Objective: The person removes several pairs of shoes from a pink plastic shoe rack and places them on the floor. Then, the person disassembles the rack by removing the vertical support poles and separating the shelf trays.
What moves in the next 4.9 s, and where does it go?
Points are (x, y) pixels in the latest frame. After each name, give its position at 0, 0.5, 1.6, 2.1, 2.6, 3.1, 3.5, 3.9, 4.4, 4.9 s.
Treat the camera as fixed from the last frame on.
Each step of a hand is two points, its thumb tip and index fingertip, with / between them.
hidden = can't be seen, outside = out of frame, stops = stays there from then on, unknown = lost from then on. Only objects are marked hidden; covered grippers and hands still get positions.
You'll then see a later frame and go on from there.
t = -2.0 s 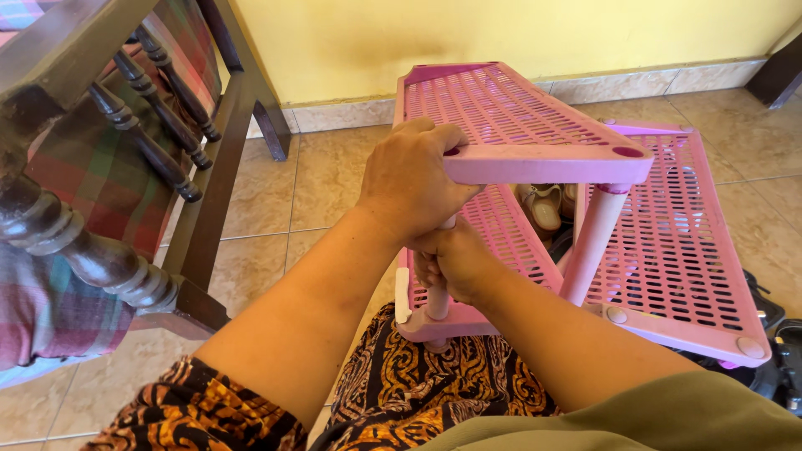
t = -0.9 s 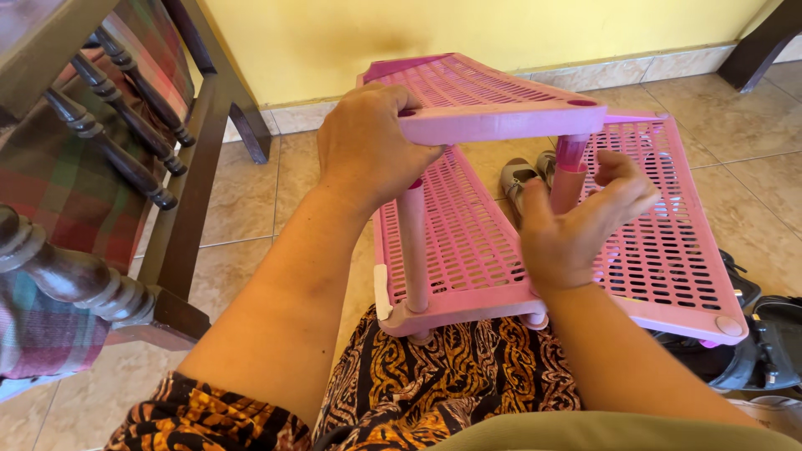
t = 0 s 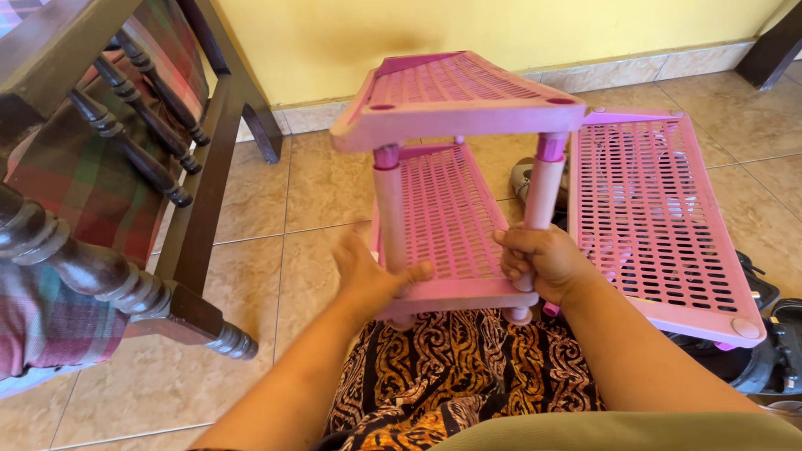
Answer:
pink perforated shelf tray: (449, 90) (434, 101) (434, 105) (440, 96) (442, 96) (440, 100) (442, 95) stops
pink shelf tray with white patch: (445, 223) (427, 233) (428, 237) (439, 222) (441, 220) (426, 210) (490, 240) stops
pink support pole: (539, 213) (512, 230) (517, 232) (530, 212) (535, 205) (529, 209) (533, 207) (540, 197) (535, 205) (549, 202)
pink support pole: (391, 223) (380, 234) (386, 234) (399, 222) (403, 225) (401, 205) stops
left hand: (432, 269)/(360, 220) (409, 269)/(401, 278) (408, 265)/(402, 279) (420, 256)/(411, 270) (423, 258)/(416, 267) (510, 204)/(476, 174) (474, 115)/(505, 125) (475, 105)/(508, 115) (469, 97)/(501, 103) (472, 103)/(505, 112)
right hand: (498, 233)/(522, 248) (482, 232)/(494, 250) (511, 272)/(494, 252) (508, 249)/(523, 238) (511, 203)/(515, 227) (505, 244)/(504, 238) (497, 251)/(529, 240) (503, 223)/(510, 225) (492, 252)/(512, 236) (506, 213)/(512, 246)

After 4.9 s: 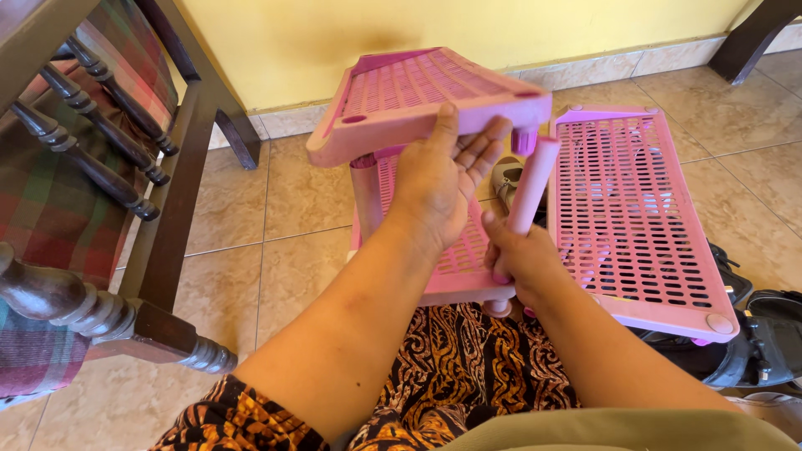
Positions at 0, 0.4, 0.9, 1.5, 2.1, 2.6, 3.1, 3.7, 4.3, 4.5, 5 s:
pink perforated shelf tray: (420, 94) (423, 102) (421, 104) (421, 104) (410, 106) (404, 104) (405, 108) (414, 105) (418, 87) (418, 94) (441, 80)
pink shelf tray with white patch: (464, 248) (464, 248) (464, 248) (414, 215) (405, 227) (395, 231) (391, 230) (394, 227) (392, 218) (414, 223) (414, 223)
pink support pole: (526, 203) (568, 192) (571, 237) (555, 240) stops
pink support pole: (367, 203) (367, 203) (367, 203) (367, 203) (347, 252) (322, 246) (326, 253) (342, 249) (358, 216) (366, 236) (378, 222)
left hand: (445, 105)/(479, 113) (456, 126)/(488, 130) (477, 186)/(486, 184) (389, 275)/(377, 254) (410, 316)/(392, 301) (413, 314)/(376, 279) (413, 318)/(385, 274) (420, 321)/(397, 285) (415, 322)/(390, 287) (378, 270)/(391, 268) (347, 88)/(386, 97)
right hand: (486, 214)/(493, 247) (534, 193)/(543, 202) (565, 271)/(573, 247) (392, 265)/(385, 236) (370, 276)/(380, 262) (341, 241)/(361, 263) (344, 266)/(365, 277) (353, 269)/(371, 277) (358, 221)/(373, 244) (365, 242)/(373, 253) (376, 262)/(387, 246)

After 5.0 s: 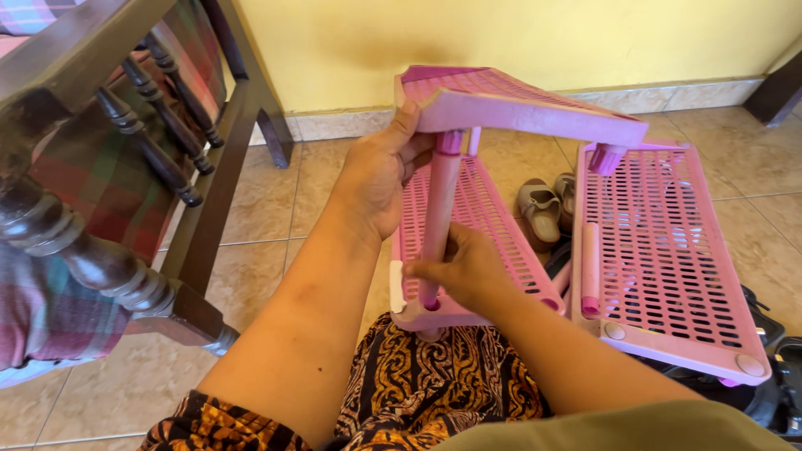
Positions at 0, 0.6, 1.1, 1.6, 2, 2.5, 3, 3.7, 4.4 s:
pink perforated shelf tray: (495, 98) (503, 110) (501, 113) (505, 119) (508, 117) (437, 121) (437, 122) (435, 125) (410, 151)
pink shelf tray with white patch: (474, 213) (474, 213) (474, 213) (474, 213) (474, 213) (459, 243) (447, 228) (457, 217) (407, 250)
pink support pole: (437, 225) (637, 257) (613, 270) (612, 249) (620, 230) stops
pink support pole: hidden hidden hidden hidden hidden (326, 162) (293, 186) (297, 240) (289, 294)
pink support pole: (474, 142) hidden hidden hidden hidden hidden (342, 169) hidden hidden
left hand: (411, 99)/(443, 110) (427, 137)/(454, 142) (432, 150)/(463, 154) (428, 151)/(465, 161) (436, 148)/(466, 158) (421, 174)/(443, 189) (423, 156)/(435, 158) (411, 169)/(425, 167) (313, 288)/(271, 293)
right hand: (413, 268)/(423, 253) (613, 257)/(634, 255) (599, 283)/(625, 259) (582, 258)/(599, 266) (522, 210)/(496, 194) (510, 126)/(492, 125) (633, 125)/(564, 114) (556, 116)/(556, 105) (513, 132)/(506, 133)

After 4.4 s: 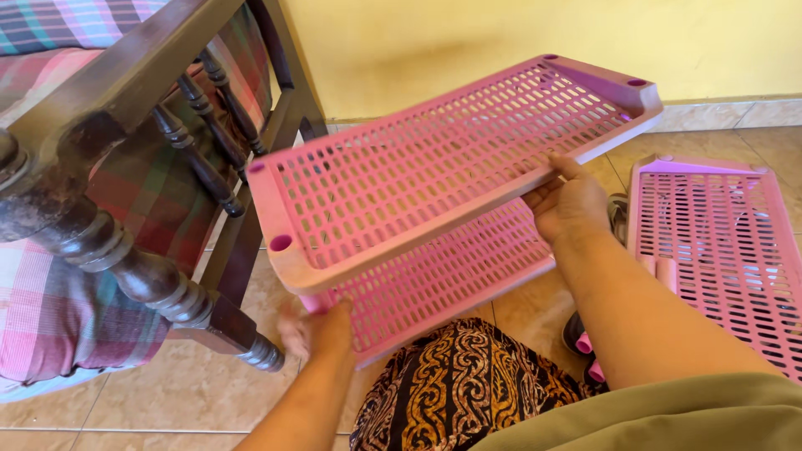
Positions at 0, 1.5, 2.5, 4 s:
pink perforated shelf tray: (445, 169) (503, 126) (506, 153) (502, 144)
pink shelf tray with white patch: (439, 276) (477, 256) (525, 321) (524, 308)
pink support pole: (318, 307) (570, 229) (570, 282) (571, 266)
pink support pole: hidden (417, 230) (445, 273) (445, 273)
left hand: (341, 302)/(301, 304) (587, 281)/(573, 244) (539, 152)/(559, 164) (544, 148)/(567, 159)
right hand: (555, 155)/(547, 156) (595, 224)/(525, 209) (525, 285)/(551, 308) (533, 272)/(537, 302)

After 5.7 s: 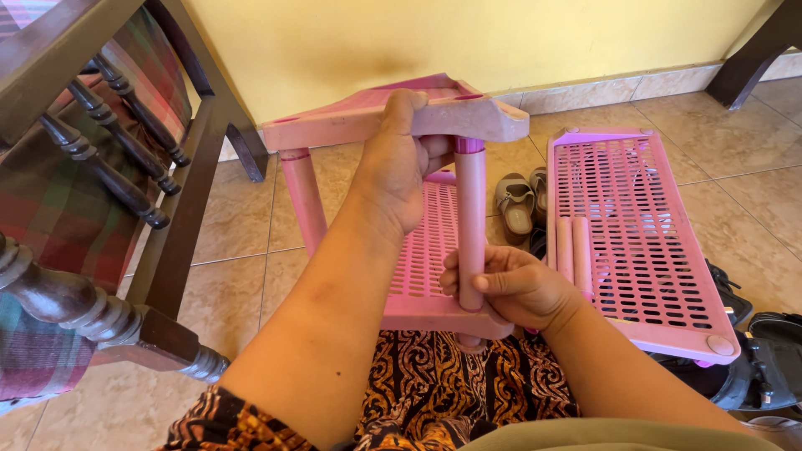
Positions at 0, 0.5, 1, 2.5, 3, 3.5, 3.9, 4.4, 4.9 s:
pink perforated shelf tray: (391, 108) (392, 107) (388, 109) (391, 93) (385, 93) (371, 91) (364, 94) (375, 98) (384, 98)
pink support pole: (471, 228) (466, 230) (470, 225) (481, 216) (485, 220) (474, 211) (479, 193) (482, 206) (490, 209)
left hand: (418, 99)/(455, 112) (418, 101)/(447, 113) (416, 97)/(448, 108) (430, 83)/(453, 89) (420, 67)/(446, 72) (401, 52)/(429, 60) (388, 50)/(416, 52) (412, 55)/(445, 62) (421, 56)/(449, 71)
right hand: (479, 282)/(455, 263) (448, 290)/(449, 247) (435, 254)/(457, 273) (449, 236)/(457, 258) (446, 264)/(459, 244) (481, 238)/(455, 232) (457, 231)/(480, 219) (470, 259)/(470, 229) (490, 243)/(468, 236)

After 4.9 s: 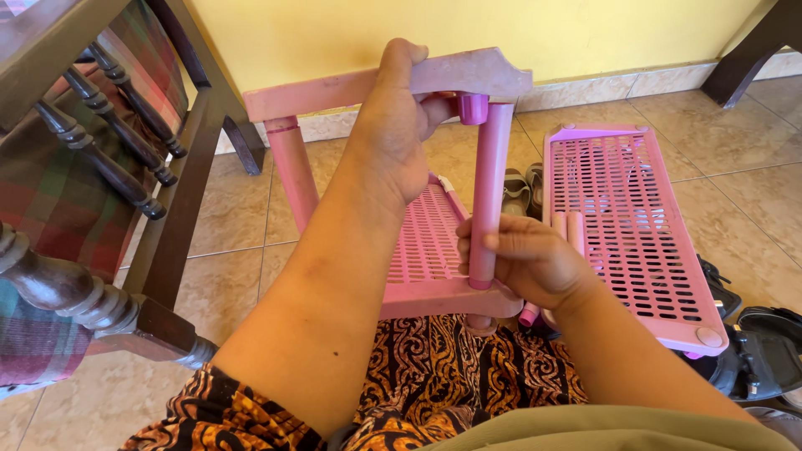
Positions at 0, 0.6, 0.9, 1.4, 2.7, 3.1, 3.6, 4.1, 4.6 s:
pink perforated shelf tray: (381, 85) (390, 93) (411, 109) (423, 112) (472, 120) (478, 122) (391, 74) (481, 98) (513, 163)
pink shelf tray with white patch: (426, 244) (436, 252) (451, 253) (461, 258) (439, 278) (449, 249) (461, 250) stops
pink support pole: (487, 198) (575, 192) (604, 236) hidden (574, 256) (574, 256) (574, 256) hidden hidden
pink support pole: (294, 179) (294, 179) (294, 179) (294, 179) (389, 240) (389, 243) (424, 252) (583, 214) hidden
left hand: (419, 42)/(447, 59) (430, 56)/(451, 74) (456, 80)/(477, 88) (468, 88)/(488, 98) (363, 115)/(410, 152) (411, 102)/(412, 107) (379, 71)/(374, 73) (434, 120)/(450, 114) (456, 192)/(487, 182)
right hand: (487, 233)/(465, 226) (546, 189)/(546, 196) (590, 268)/(619, 240) (539, 222)/(540, 208) (401, 262)/(389, 231) (388, 282)/(409, 296) (406, 259)/(421, 285) (556, 235)/(560, 243) (601, 253)/(610, 230)

